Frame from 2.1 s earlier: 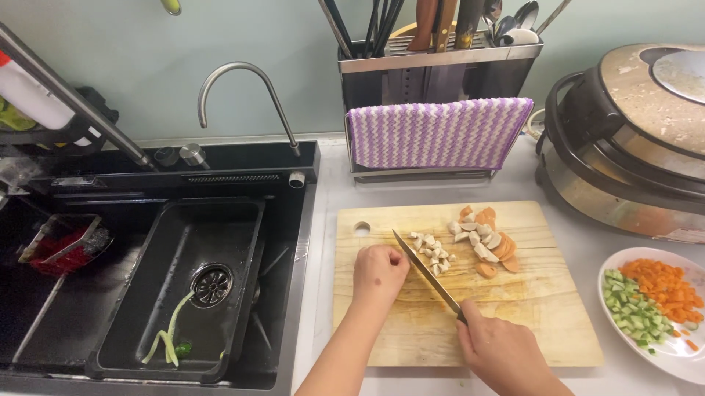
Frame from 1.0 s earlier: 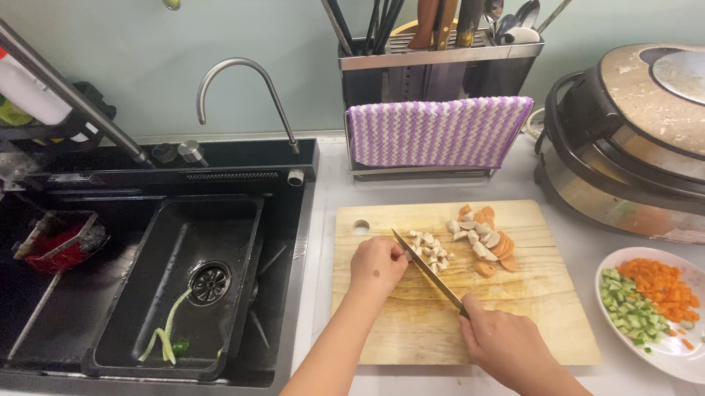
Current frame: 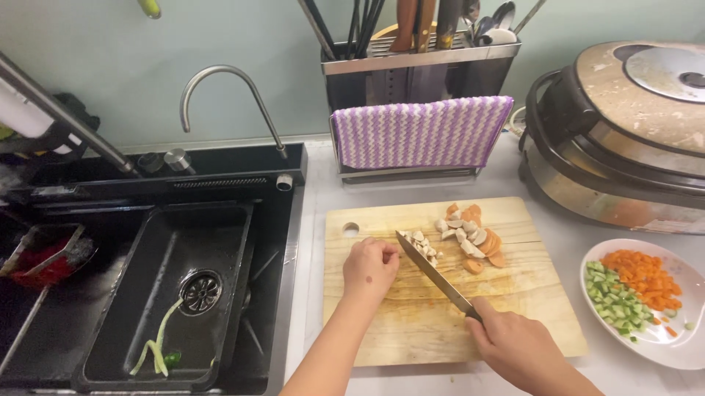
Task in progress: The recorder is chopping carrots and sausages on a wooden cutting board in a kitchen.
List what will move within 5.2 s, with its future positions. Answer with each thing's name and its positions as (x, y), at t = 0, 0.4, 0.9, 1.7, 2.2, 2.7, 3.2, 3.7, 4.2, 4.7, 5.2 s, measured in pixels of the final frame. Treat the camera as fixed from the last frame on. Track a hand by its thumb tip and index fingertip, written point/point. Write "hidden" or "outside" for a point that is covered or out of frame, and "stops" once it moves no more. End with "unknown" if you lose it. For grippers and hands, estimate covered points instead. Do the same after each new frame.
kitchen knife with black handle: (445, 286) (448, 292) (448, 289) (436, 279) (422, 285) (430, 285) (432, 289) (431, 284) (439, 285) (455, 287) (432, 285)
pale sausage slice: hidden hidden (419, 216) (394, 262) (394, 264) (393, 256) (393, 257) hidden hidden hidden hidden
left hand: (395, 254)/(392, 255) (433, 225)/(439, 213) (419, 221)/(418, 210) (393, 264)/(393, 249) (394, 263)/(388, 262) (390, 258)/(389, 265) (394, 259)/(388, 264) (392, 258)/(388, 261) (397, 258)/(392, 261) (448, 239)/(439, 230) (381, 246)/(375, 246)
right hand: (473, 322)/(478, 311) (473, 327)/(482, 318) (476, 328)/(487, 325) (456, 317)/(467, 306) (448, 323)/(459, 316) (453, 324)/(462, 315) (458, 328)/(467, 319) (457, 321)/(464, 308) (467, 324)/(469, 308) (476, 320)/(486, 313) (457, 321)/(468, 314)

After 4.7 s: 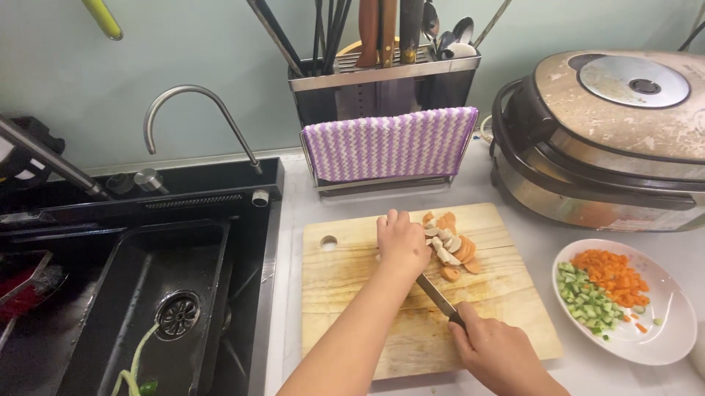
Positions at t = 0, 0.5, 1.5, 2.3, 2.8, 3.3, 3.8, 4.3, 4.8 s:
kitchen knife with black handle: (434, 295) (412, 295) (412, 296) (408, 294) (412, 296) (399, 294) (431, 294) (428, 300) (423, 295)
pale sausage slice: hidden (361, 258) (372, 270) (373, 271) (370, 268) hidden hidden hidden hidden
left hand: (426, 248)/(416, 240) (359, 259)/(354, 259) (368, 274)/(362, 275) (372, 272)/(366, 277) (368, 271)/(362, 274) (368, 272)/(363, 273) (394, 245)/(389, 238) (436, 237)/(429, 229) (375, 221)/(373, 212)
right hand: (456, 327)/(465, 319) (437, 330)/(448, 322) (440, 335)/(448, 325) (433, 329)/(442, 320) (438, 333)/(447, 323) (424, 330)/(436, 324) (456, 331)/(467, 328) (450, 334)/(462, 328) (446, 331)/(458, 326)

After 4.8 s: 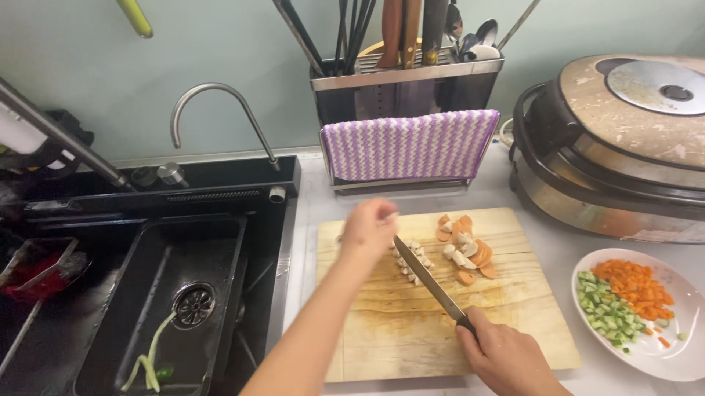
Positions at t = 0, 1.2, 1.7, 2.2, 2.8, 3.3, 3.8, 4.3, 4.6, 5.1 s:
kitchen knife with black handle: (439, 295) (426, 292) (412, 290) (418, 292) (426, 298) (445, 302) (444, 304) (436, 291) (417, 297) (424, 298)
pale sausage slice: (391, 218) (384, 267) (384, 267) hidden hidden hidden hidden hidden hidden hidden
left hand: (394, 218)/(391, 209) (382, 267)/(380, 265) (382, 270)/(380, 273) (384, 268)/(378, 275) (385, 268)/(378, 274) (431, 228)/(427, 224) (444, 230)/(443, 225) (381, 274)/(376, 272) (378, 275)/(371, 275) (382, 273)/(373, 278)
right hand: (462, 333)/(474, 329) (451, 331)/(464, 328) (439, 331)/(451, 326) (443, 331)/(455, 323) (452, 335)/(462, 329) (465, 341)/(477, 336) (466, 346)/(478, 335) (459, 334)/(471, 330) (443, 336)/(455, 332) (447, 337)/(460, 333)

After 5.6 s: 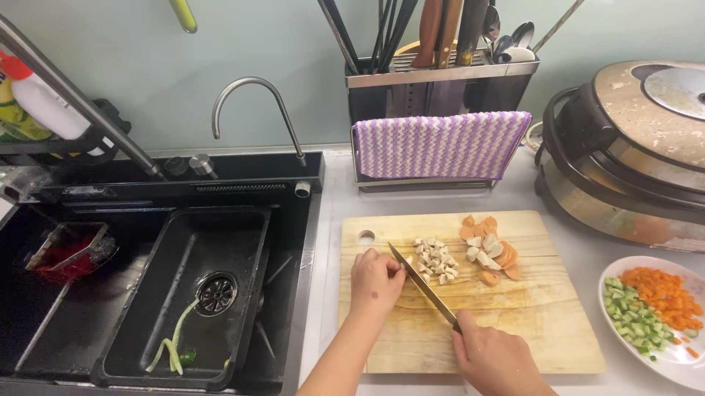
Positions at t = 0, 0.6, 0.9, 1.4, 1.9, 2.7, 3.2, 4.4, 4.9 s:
kitchen knife with black handle: (430, 294) (436, 292) (437, 292) (442, 298) (471, 302) (447, 298) (445, 295) (449, 295) (441, 295)
pale sausage slice: hidden hidden hidden hidden hidden (399, 263) (411, 271) stops
left hand: (401, 270)/(395, 272) (399, 269)/(395, 268) (398, 269)/(395, 270) (402, 268)/(395, 272) (469, 241)/(467, 233) (392, 257)/(393, 255) (410, 269)/(407, 272) (406, 269)/(404, 267) (407, 271)/(401, 272)
right hand: (456, 334)/(466, 326) (464, 334)/(476, 326) (465, 333)/(472, 320) (468, 334)/(475, 322) (491, 341)/(501, 333) (473, 336)/(486, 331) (470, 335)/(480, 327) (477, 337)/(484, 324) (468, 335)/(479, 328)

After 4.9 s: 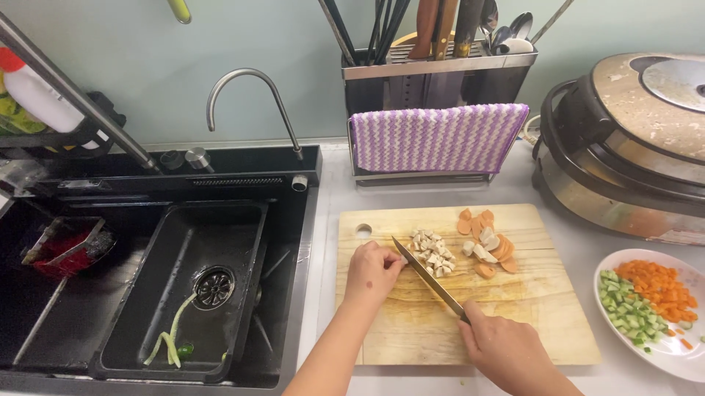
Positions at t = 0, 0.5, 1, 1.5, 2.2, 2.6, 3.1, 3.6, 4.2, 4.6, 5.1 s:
kitchen knife with black handle: (437, 287) (437, 288) (450, 294) (464, 302) (444, 287) (434, 292) (442, 292) (425, 287) (426, 286) (420, 288) (467, 286)
left hand: (403, 263)/(398, 264) (402, 265)/(396, 267) (401, 261)/(399, 262) (471, 246)/(468, 236) (401, 270)/(397, 254) (393, 268)/(388, 262) (395, 267)/(391, 263) (397, 266)/(392, 264) (389, 264)/(384, 263) (390, 264)/(382, 265) (416, 244)/(408, 231)
right hand: (464, 326)/(475, 320) (462, 329)/(474, 323) (474, 331)/(485, 326) (483, 337)/(496, 329) (468, 327)/(480, 321) (458, 329)/(470, 323) (466, 329)/(478, 326) (452, 324)/(464, 319) (452, 322)/(463, 319) (442, 324)/(455, 322) (492, 326)/(505, 323)

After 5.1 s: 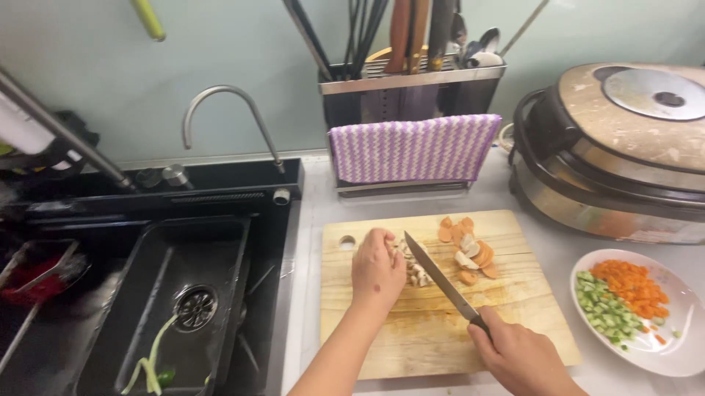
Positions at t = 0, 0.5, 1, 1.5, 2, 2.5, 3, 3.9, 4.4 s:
kitchen knife with black handle: (451, 291) (455, 312) (428, 295) (408, 296) (414, 292) (406, 295) (406, 294) (457, 310) (452, 311)
left hand: (398, 253)/(391, 240) (461, 254)/(458, 237) (371, 267)/(375, 262) (371, 271)/(368, 270) (370, 271)/(369, 270) (371, 274)/(365, 276) (373, 274)/(368, 275) (453, 253)/(446, 244) (461, 246)/(461, 243)
right hand: (476, 331)/(488, 327) (472, 343)/(484, 334) (450, 330)/(462, 323) (431, 330)/(445, 327) (441, 328)/(454, 328) (430, 327)/(443, 322) (430, 330)/(444, 324) (477, 341)/(483, 318) (472, 344)/(476, 316)

